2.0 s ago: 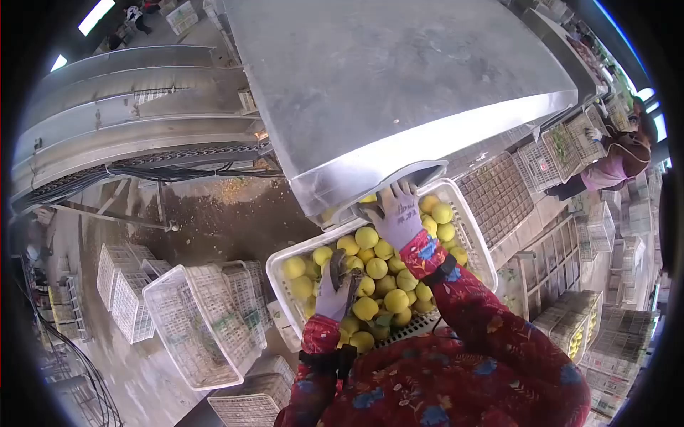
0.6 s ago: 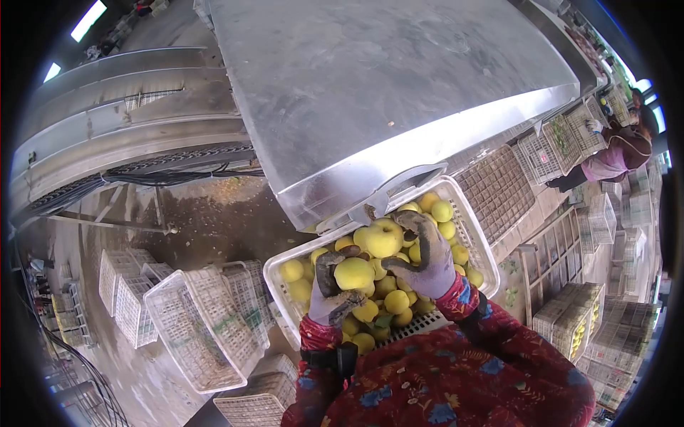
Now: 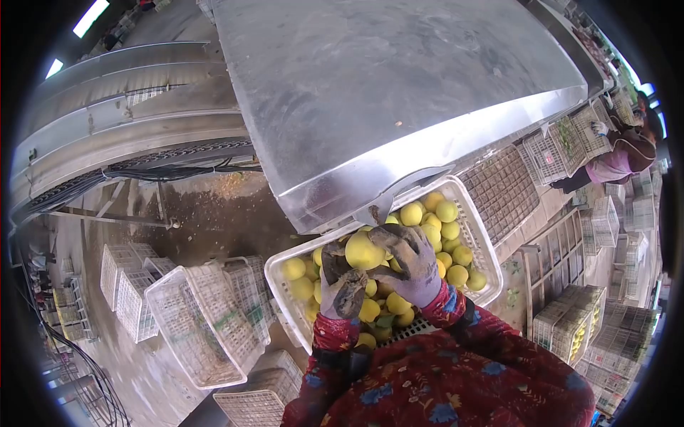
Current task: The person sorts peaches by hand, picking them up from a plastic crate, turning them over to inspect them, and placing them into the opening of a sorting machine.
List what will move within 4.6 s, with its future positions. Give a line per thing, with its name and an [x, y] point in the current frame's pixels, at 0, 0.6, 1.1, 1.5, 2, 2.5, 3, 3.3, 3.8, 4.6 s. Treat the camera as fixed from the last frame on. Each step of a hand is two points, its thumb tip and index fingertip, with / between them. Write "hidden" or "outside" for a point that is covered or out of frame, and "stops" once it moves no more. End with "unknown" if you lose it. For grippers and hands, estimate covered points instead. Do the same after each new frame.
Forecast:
yellow peach: hidden [364, 285] [374, 286] [358, 271] [352, 253] hidden hidden hidden hidden hidden
yellow peach: hidden hidden hidden hidden hidden hidden [361, 274] [376, 272] hidden hidden
yellow peach: hidden hidden hidden hidden hidden hidden [329, 290] [349, 296] [342, 270] hidden
left hand: [354, 268]/[342, 240] [377, 299]/[365, 276] [381, 293]/[364, 268] [351, 288]/[343, 261] [348, 270]/[336, 244] [345, 298]/[319, 274] [307, 293]/[331, 268] [338, 302]/[348, 267] [346, 291]/[322, 251] [358, 308]/[353, 283]
right hand: [373, 276]/[376, 236] [381, 210]/[393, 186] [393, 251]/[404, 225] [384, 278]/[398, 226] [367, 276]/[375, 228] [380, 224]/[398, 199] [372, 294]/[364, 253] [377, 293]/[385, 250] [371, 266]/[378, 218] [384, 249]/[383, 228]

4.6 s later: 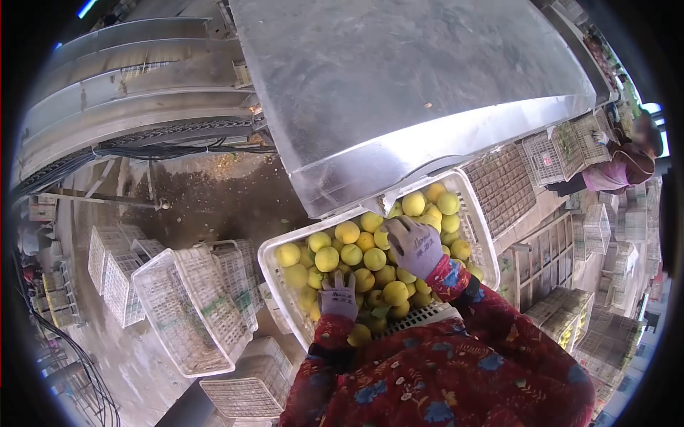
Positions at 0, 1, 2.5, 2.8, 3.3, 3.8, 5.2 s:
yellow peach: [340, 278] [360, 282] hidden hidden hidden hidden hidden
yellow peach: hidden hidden [361, 275] [359, 278] [350, 269] [360, 254] hidden
left hand: [354, 298]/[349, 272] [371, 283]/[365, 256] [357, 283]/[351, 256] [359, 284]/[353, 264] [341, 282]/[342, 257] [364, 278]/[338, 231] [349, 282]/[335, 251]
right hand: [388, 239]/[388, 217] [403, 291]/[399, 247] [396, 210]/[409, 186] [380, 272]/[379, 246] [383, 285]/[389, 246] [383, 257]/[394, 212] [387, 291]/[386, 245]

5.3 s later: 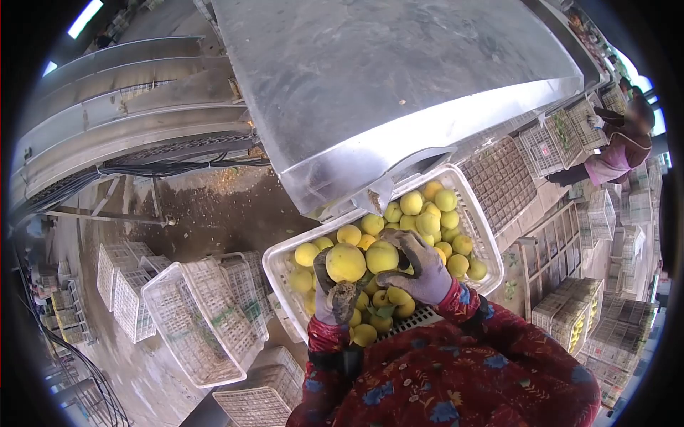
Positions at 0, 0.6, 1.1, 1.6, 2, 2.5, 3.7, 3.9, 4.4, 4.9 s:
yellow peach: [345, 264] [363, 247] hidden hidden hidden hidden hidden hidden hidden hidden
yellow peach: hidden hidden [352, 242] [350, 249] [388, 208] hidden hidden hidden hidden hidden
yellow peach: [307, 254] [307, 254] [306, 254] [329, 272] [337, 265] [364, 247] hidden hidden hidden hidden
yellow-green peach: hidden hidden hidden hidden hidden hidden [393, 262] [388, 203] hidden hidden
golden peach: hidden hidden hidden hidden hidden hidden [360, 269] [352, 261] [368, 239] hidden
left hand: [343, 280]/[330, 251] [372, 267]/[345, 238] [319, 268]/[292, 255] [334, 283]/[320, 261] [345, 285]/[325, 250] [341, 273]/[340, 237] [359, 286]/[348, 254] [353, 278]/[337, 239] [371, 260]/[347, 223] [363, 347]/[362, 322]
right hand: [381, 281]/[387, 235] [370, 268]/[376, 225] [371, 226]/[381, 208] [351, 266]/[355, 236] [374, 231]/[405, 190] [360, 276]/[373, 227] [400, 286]/[402, 243] [390, 226]/[405, 190] [378, 262]/[383, 223] [397, 281]/[387, 254]

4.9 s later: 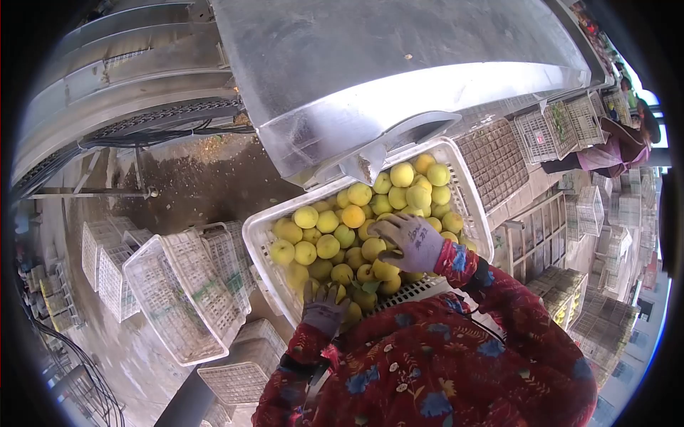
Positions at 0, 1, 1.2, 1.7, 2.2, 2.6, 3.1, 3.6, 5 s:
yellow peach: hidden [335, 233] [344, 221] hidden hidden hidden hidden hidden hidden
yellow peach: hidden hidden hidden hidden [368, 243] [346, 229] [350, 212] hidden hidden
yellow peach: hidden hidden hidden hidden hidden hidden hidden [369, 269] [318, 228]
green leaf: [370, 287] [370, 287] [370, 287] [370, 287] [370, 287] [370, 287] [370, 287] hidden [330, 267]
left hand: [347, 324]/[347, 298] [317, 253]/[324, 210] [342, 245]/[334, 203] [380, 286]/[368, 257] [379, 254]/[365, 232] [353, 251]/[331, 212] [337, 235]/[321, 196] [379, 286]/[379, 257] [309, 257]/[283, 217]
right hand: [385, 257]/[376, 227] [359, 157]/[383, 123] [363, 246]/[372, 196] [370, 181]/[384, 148] [392, 241]/[402, 207] [388, 250]/[404, 208] [370, 246]/[371, 196] [362, 163]/[375, 134] [365, 159]/[374, 128]

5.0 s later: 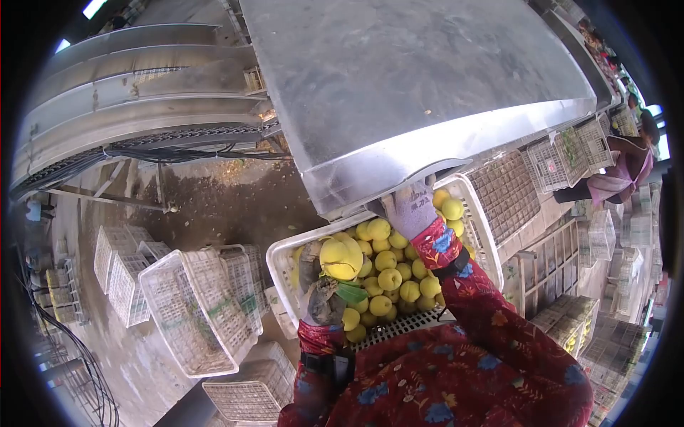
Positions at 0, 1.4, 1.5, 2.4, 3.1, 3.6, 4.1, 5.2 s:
yellow peach: hidden [352, 278] [352, 274] [342, 256] hidden hidden hidden hidden
yellow peach: hidden hidden hidden hidden [346, 273] [351, 266] [359, 258] hidden
green leaf: [351, 292] [363, 240] stops
left hand: [331, 283]/[309, 246] [362, 297]/[343, 262] [364, 293]/[338, 253] [334, 268]/[332, 232] [365, 294]/[358, 268] [357, 275]/[347, 252] [359, 282]/[344, 245] [388, 291]/[383, 268]
right hand: [385, 195]/[394, 167] [394, 295]/[398, 247] [394, 288]/[405, 241] [389, 196]/[401, 169] [385, 199]/[399, 176] [382, 280]/[381, 247] [370, 197]/[389, 170] [426, 251]/[432, 220]

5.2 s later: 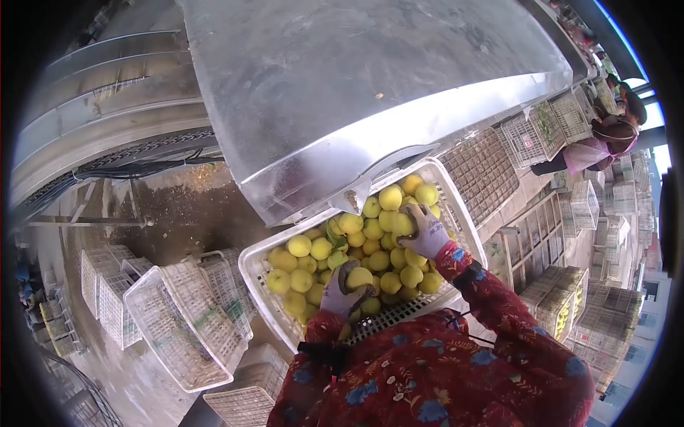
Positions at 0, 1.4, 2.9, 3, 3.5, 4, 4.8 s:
yellow peach: hidden hidden [327, 265] [327, 264] [348, 254] [324, 244] hidden
left hand: [367, 287]/[359, 263] [357, 309]/[354, 280] [340, 291]/[315, 243] [342, 284]/[308, 240] [346, 274]/[324, 218] [298, 254]/[314, 222] [306, 258]/[283, 247]
right hand: [402, 241]/[405, 209] [377, 202]/[391, 172] [339, 198]/[356, 158] [343, 190]/[360, 153] [357, 272]/[362, 224] [345, 257]/[353, 212] [326, 255]/[333, 231]

